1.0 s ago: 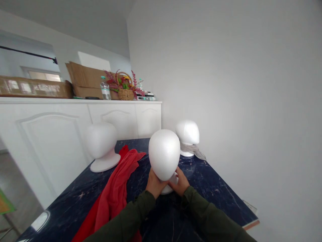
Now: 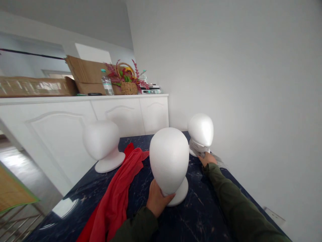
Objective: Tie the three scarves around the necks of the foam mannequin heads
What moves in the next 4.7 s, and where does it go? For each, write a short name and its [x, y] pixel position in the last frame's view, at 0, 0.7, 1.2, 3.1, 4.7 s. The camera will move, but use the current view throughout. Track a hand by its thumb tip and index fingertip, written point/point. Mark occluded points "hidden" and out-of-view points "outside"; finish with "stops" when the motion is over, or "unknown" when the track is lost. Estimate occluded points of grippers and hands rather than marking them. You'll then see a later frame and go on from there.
white foam mannequin head: [170, 163] [170, 163] [170, 165] [155, 178] [155, 178]
coral pink sheer scarf: [118, 190] [118, 190] [118, 190] [143, 218] [161, 219]
gray scarf: [203, 150] [206, 153] [208, 158] stops
left hand: [172, 193]/[164, 175] [173, 193]/[164, 175] [161, 194]/[154, 173] [113, 176]/[114, 166] outside
right hand: [199, 155]/[203, 155] [202, 161]/[206, 161] [198, 173]/[203, 166] outside [263, 115]/[262, 118]

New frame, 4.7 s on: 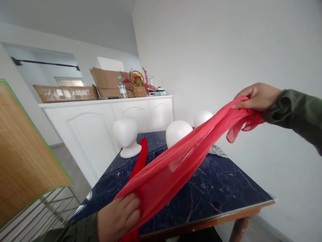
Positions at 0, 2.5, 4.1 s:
coral pink sheer scarf: [181, 161] [161, 150] [178, 180]
left hand: [136, 208]/[137, 213] [150, 147]/[150, 149] unknown
right hand: [231, 105]/[234, 107] [201, 140]/[202, 141] [184, 176]/[184, 175]

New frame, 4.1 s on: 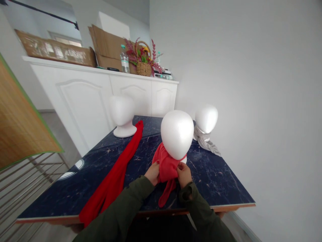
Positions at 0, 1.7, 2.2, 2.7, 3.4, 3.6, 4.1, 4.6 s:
white foam mannequin head: [177, 136] [177, 136] [177, 136] [177, 136] [177, 136] [177, 136] [171, 133] [216, 136]
coral pink sheer scarf: [167, 168] [169, 169] [169, 169] [165, 168] [164, 174] [166, 172] [170, 166] [207, 166]
right hand: [174, 166]/[174, 166] [180, 170]/[179, 168] [185, 166]/[184, 166] unknown

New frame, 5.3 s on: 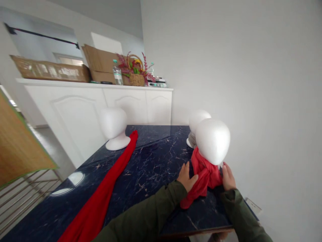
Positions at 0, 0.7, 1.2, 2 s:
deep red scarf: [102, 195] [115, 184] [153, 180] [162, 163]
left hand: [195, 176]/[188, 162] [114, 192]/[118, 191] [103, 188]/[107, 183] [122, 138]/[112, 137]
right hand: [223, 166]/[222, 163] [149, 199]/[144, 204] [162, 156]/[161, 162] [158, 166]/[156, 173]

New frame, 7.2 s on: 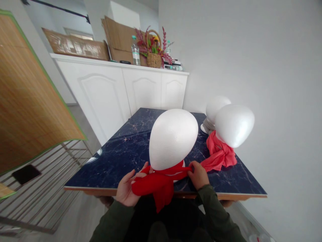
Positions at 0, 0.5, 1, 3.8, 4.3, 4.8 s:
white foam mannequin head: [173, 141] [173, 141] [173, 141] [273, 164] [268, 164] [267, 167]
deep red scarf: [162, 184] [165, 186] [168, 188] [256, 197] [252, 201] [246, 187]
left hand: [138, 171]/[146, 164] [152, 182]/[156, 167] [150, 179]/[152, 168] [252, 201]/[242, 167] [242, 200]/[235, 168] [176, 174]/[176, 162]
right hand: [190, 171]/[189, 170] [179, 186]/[177, 179] [178, 197]/[177, 194] unknown

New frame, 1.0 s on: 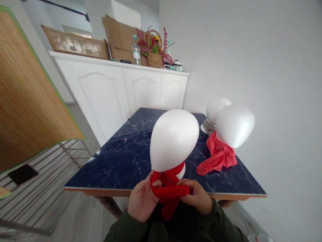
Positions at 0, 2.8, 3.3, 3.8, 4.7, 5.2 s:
white foam mannequin head: [174, 143] [273, 165] [268, 165] [266, 168] stops
deep red scarf: [169, 188] [256, 197] [252, 201] [246, 187] stops
left hand: [151, 179]/[154, 168] [253, 201]/[242, 167] [243, 200]/[236, 168] [177, 174]/[177, 162] [163, 175]/[170, 165] [162, 175]/[170, 167]

